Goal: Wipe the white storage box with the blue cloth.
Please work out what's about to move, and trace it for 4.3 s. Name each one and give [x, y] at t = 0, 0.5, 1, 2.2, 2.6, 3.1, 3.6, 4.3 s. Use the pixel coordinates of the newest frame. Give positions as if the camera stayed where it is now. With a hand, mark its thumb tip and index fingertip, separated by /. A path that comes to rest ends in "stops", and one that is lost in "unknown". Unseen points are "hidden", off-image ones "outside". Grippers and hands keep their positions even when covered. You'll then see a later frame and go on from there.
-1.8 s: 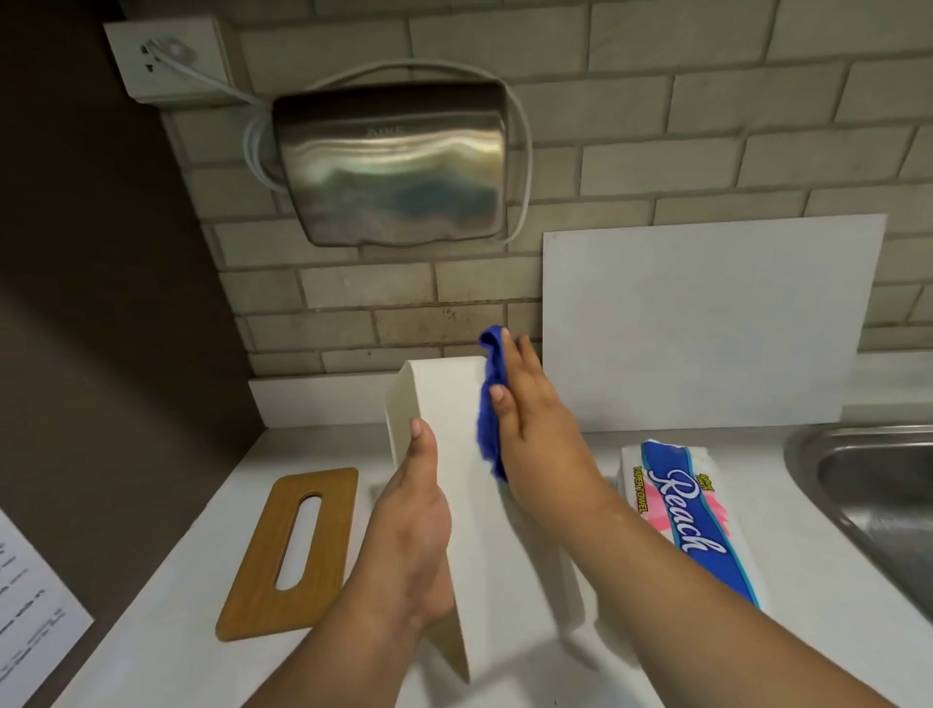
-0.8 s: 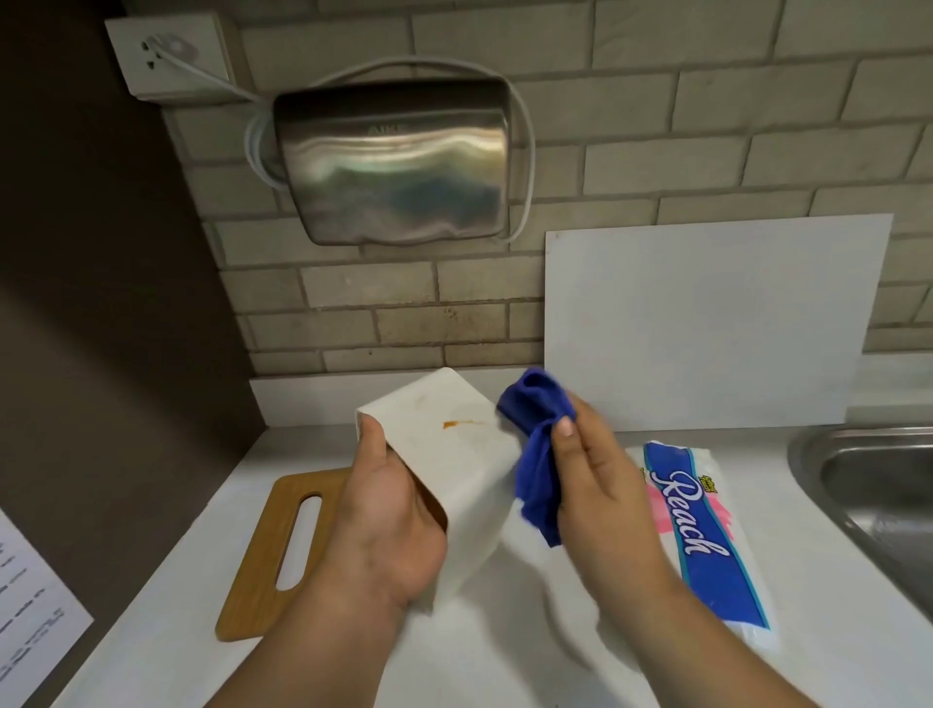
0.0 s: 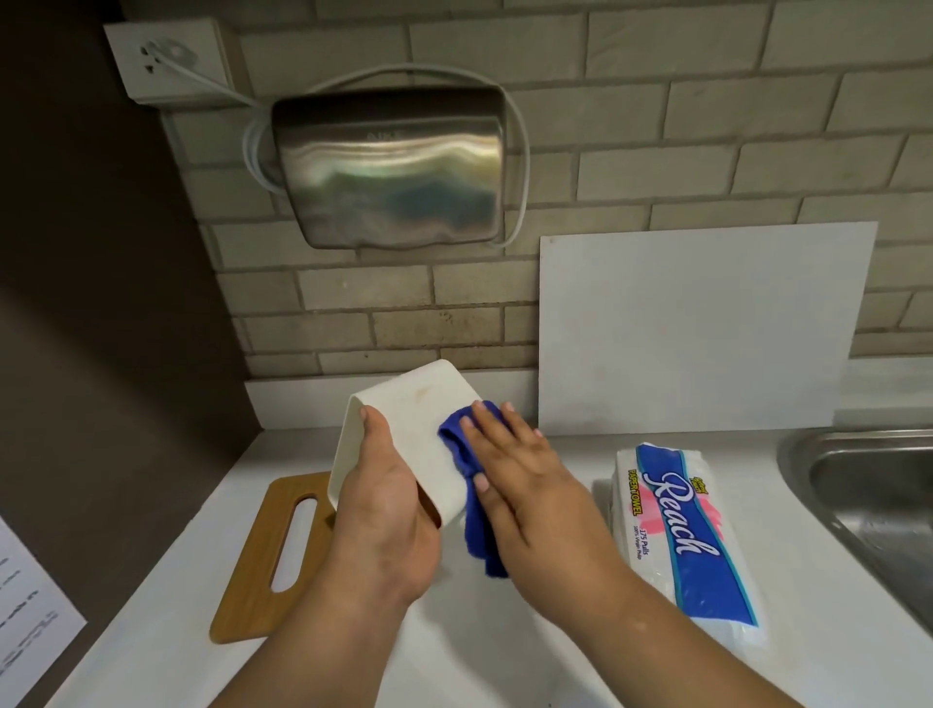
white storage box: [411, 438] [416, 423] [428, 457] [468, 484] [449, 483] [451, 507] [491, 515] [457, 471]
blue cloth: [475, 474] [469, 467] [478, 469] [514, 459] [512, 487] [484, 496] [514, 428] [603, 448]
left hand: [368, 405]/[440, 396] [390, 405]/[464, 404] [389, 406]/[473, 396] [418, 412]/[472, 433] [375, 395]/[464, 416] [425, 415]/[469, 451] [482, 509]/[502, 490] [399, 515]/[423, 509]
right hand: [477, 471]/[459, 410] [454, 480]/[420, 422] [481, 432]/[453, 377] [516, 395]/[491, 384] [533, 465]/[507, 423] [483, 485]/[444, 449] [496, 408]/[490, 356] [621, 356]/[594, 361]

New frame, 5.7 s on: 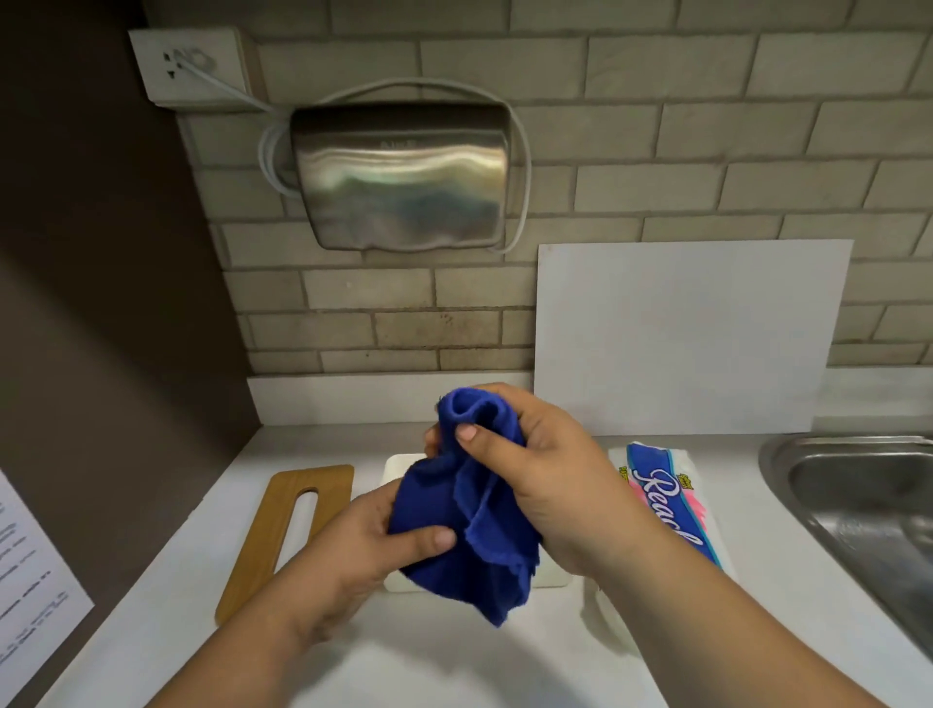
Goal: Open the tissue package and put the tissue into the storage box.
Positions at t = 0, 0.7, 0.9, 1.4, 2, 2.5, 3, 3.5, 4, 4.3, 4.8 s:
blue cloth: [469, 511] outside outside [230, 701] [230, 701] [230, 701] hidden hidden hidden hidden hidden
Reach tissue package: [671, 518] [671, 518] [671, 518] [671, 518] [661, 536] [675, 515] [676, 558] [671, 568] [672, 574] stops
left hand: [464, 543]/[463, 481] [176, 644]/[188, 613] [220, 690]/[242, 641] [355, 618]/[375, 583] [652, 604]/[624, 531] [669, 556]/[648, 490] [664, 477]/[644, 427] [709, 475]/[700, 465] [735, 496]/[754, 485] [721, 481]/[734, 469] [676, 517]/[707, 519]
right hand: [459, 427]/[442, 415] [301, 666]/[287, 647] [291, 650]/[287, 630] [433, 536]/[414, 540] [723, 548]/[726, 521] [764, 485]/[723, 506] [745, 451]/[745, 437] [711, 470]/[705, 472] [735, 466]/[719, 473] [729, 474]/[709, 475] [724, 489]/[712, 481]

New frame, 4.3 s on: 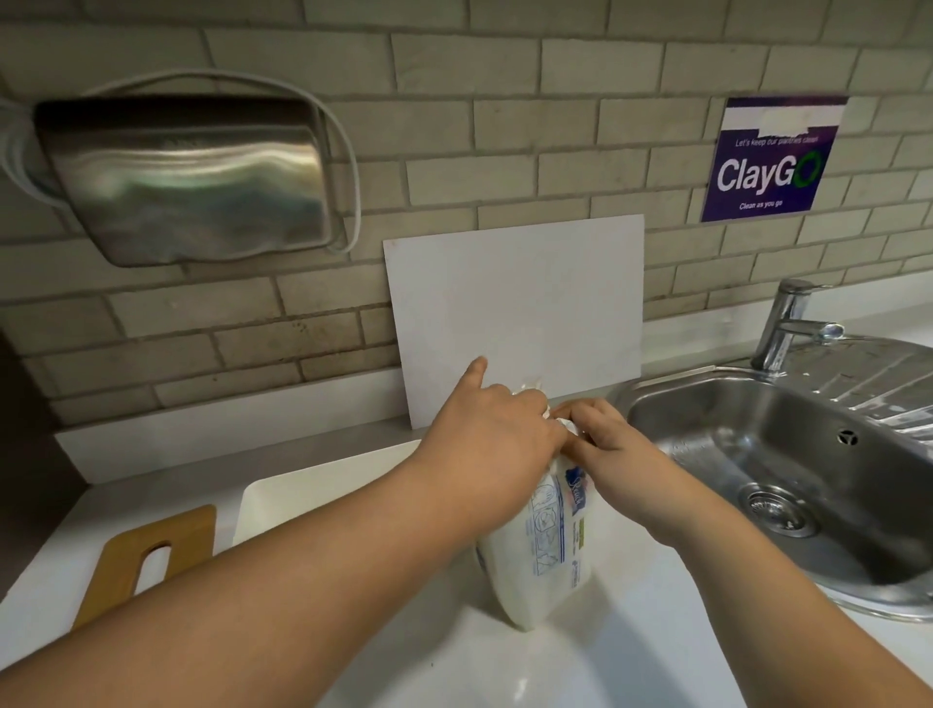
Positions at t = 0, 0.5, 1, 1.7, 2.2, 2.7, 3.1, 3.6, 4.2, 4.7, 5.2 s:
Reach tissue package: [539, 526] [537, 526] [534, 527] [524, 526] [525, 520] [527, 517] [533, 526] [537, 522] [537, 526] [530, 513] [519, 514]
left hand: [542, 435]/[555, 422] [515, 476]/[537, 471] [546, 453]/[546, 452] [521, 407]/[525, 413] [474, 367]/[467, 383] [477, 393]/[482, 386] [466, 409]/[478, 444] [501, 356]/[477, 426] [489, 402]/[493, 410] [473, 439]/[483, 440] [477, 428]/[443, 462]
right hand: [553, 427]/[538, 432] [551, 441]/[539, 436] [543, 452]/[537, 426] [539, 454]/[536, 433] [555, 439]/[544, 441] [533, 416]/[542, 424] [535, 405]/[509, 383] [574, 341]/[597, 396] [588, 392]/[581, 410] [577, 455]/[580, 469] [568, 450]/[561, 466]

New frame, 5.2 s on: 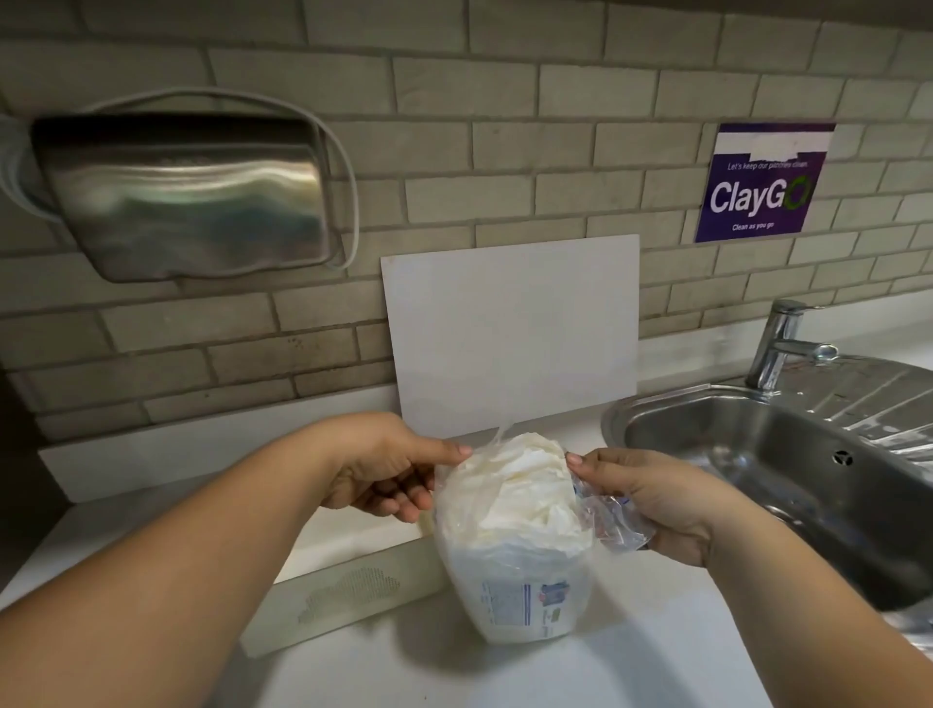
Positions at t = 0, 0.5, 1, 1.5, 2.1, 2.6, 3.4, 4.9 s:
Reach tissue package: [518, 540] [530, 540] [512, 554] [520, 562] [531, 567] [533, 551] [524, 547] [509, 533]
left hand: [475, 451]/[440, 486] [446, 487]/[459, 479] [452, 456]/[476, 477] [461, 471]/[486, 485] [457, 508]/[470, 601] [471, 512]/[465, 538] [445, 516]/[454, 494] [545, 611]/[545, 544]
right hand: [568, 475]/[559, 489] [581, 472]/[564, 479] [567, 446]/[575, 475] [568, 488]/[576, 510] [585, 505]/[573, 518] [585, 480]/[579, 519] [586, 504]/[573, 531] [566, 581]/[566, 596]

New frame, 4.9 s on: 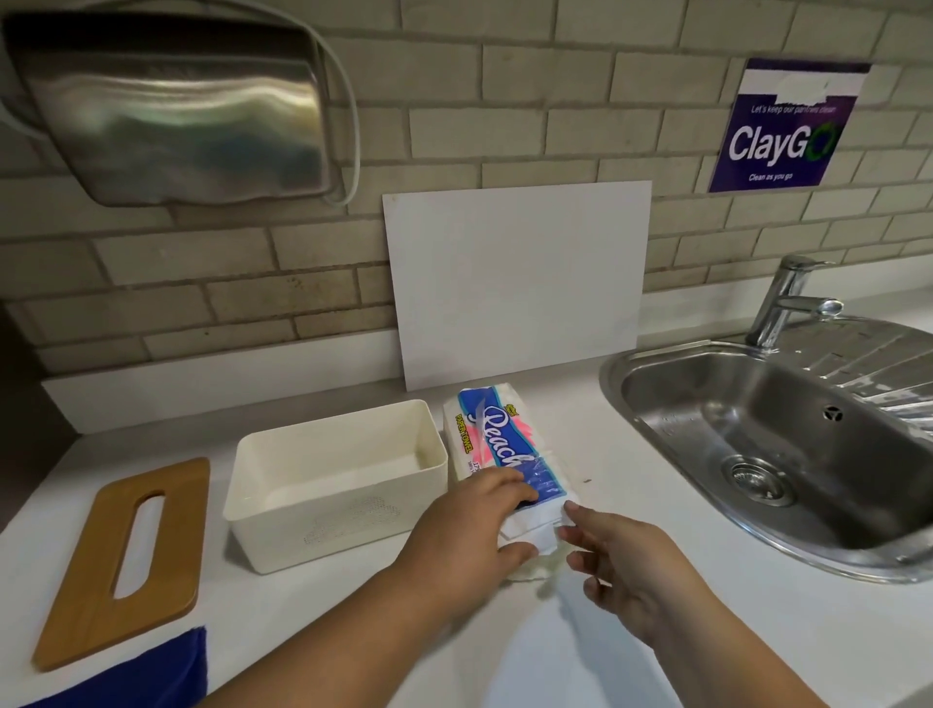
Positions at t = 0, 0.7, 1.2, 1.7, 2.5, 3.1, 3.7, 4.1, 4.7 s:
Reach tissue package: [507, 467] [499, 455] [495, 453] [485, 459] [490, 466] [488, 462] [498, 462] [494, 457] [497, 453]
stack of white tissues: hidden hidden hidden [511, 523] [519, 530] [517, 529] [526, 535] [534, 524] [551, 540]
left hand: [540, 537]/[542, 478] [535, 526]/[540, 473] [521, 530]/[532, 472] [496, 539]/[514, 466] [505, 545]/[518, 473] [509, 541]/[512, 465] [511, 556]/[508, 466] [515, 541]/[514, 464] [507, 525]/[517, 463]
right hand: [560, 511]/[559, 525] [536, 509]/[539, 514] [525, 502]/[530, 516] [520, 500]/[526, 496] [537, 504]/[556, 507] [520, 504]/[525, 499] [534, 503]/[537, 507] [538, 491]/[537, 497] [557, 507]/[545, 507]

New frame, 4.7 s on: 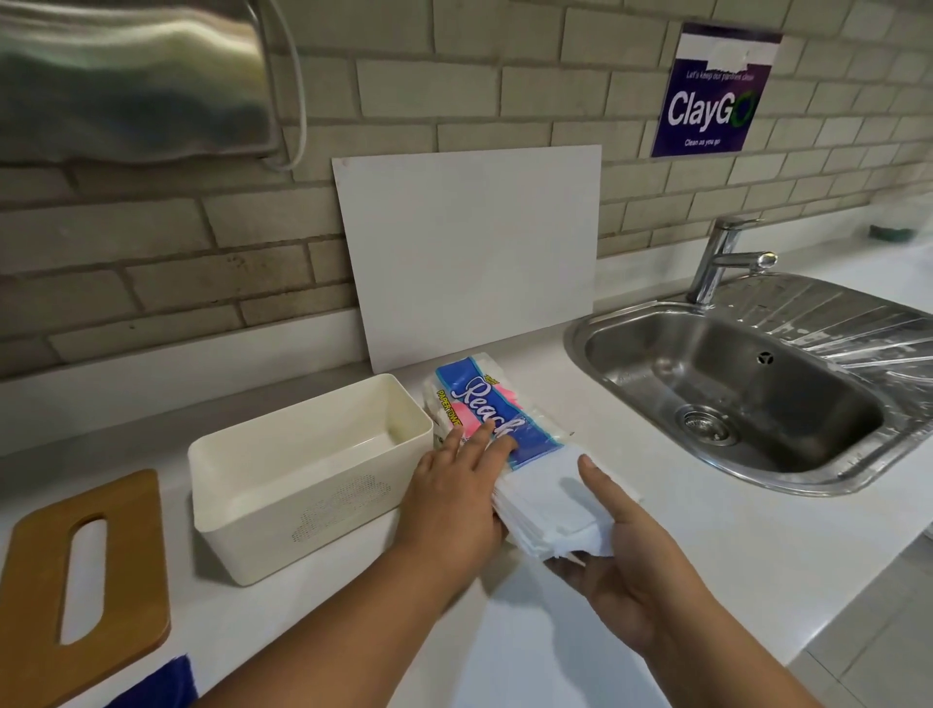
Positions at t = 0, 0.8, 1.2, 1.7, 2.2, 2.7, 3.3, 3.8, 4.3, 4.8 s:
Reach tissue package: [488, 423] [488, 418] [485, 418] [520, 476] [483, 460] stops
stack of white tissues: [561, 499] [576, 504] [580, 509] [613, 417] [468, 457] [362, 421] [283, 402] [294, 454] [295, 475] [309, 454]
left hand: [508, 493]/[512, 430] [517, 491]/[516, 431] [512, 492]/[520, 422] [515, 481]/[505, 441] [391, 387]/[360, 337] [266, 357]/[301, 380] [231, 419]/[216, 352] [217, 460]/[254, 449] [234, 502]/[247, 496] [326, 442]/[321, 432]
right hand: [567, 467]/[549, 469] [575, 482]/[566, 468] [589, 478]/[580, 467] [665, 394]/[635, 360] [514, 418]/[487, 390] [436, 396]/[417, 376] [362, 364]/[351, 355] [369, 418]/[335, 418] [361, 452]/[363, 451] [381, 387]/[371, 382]

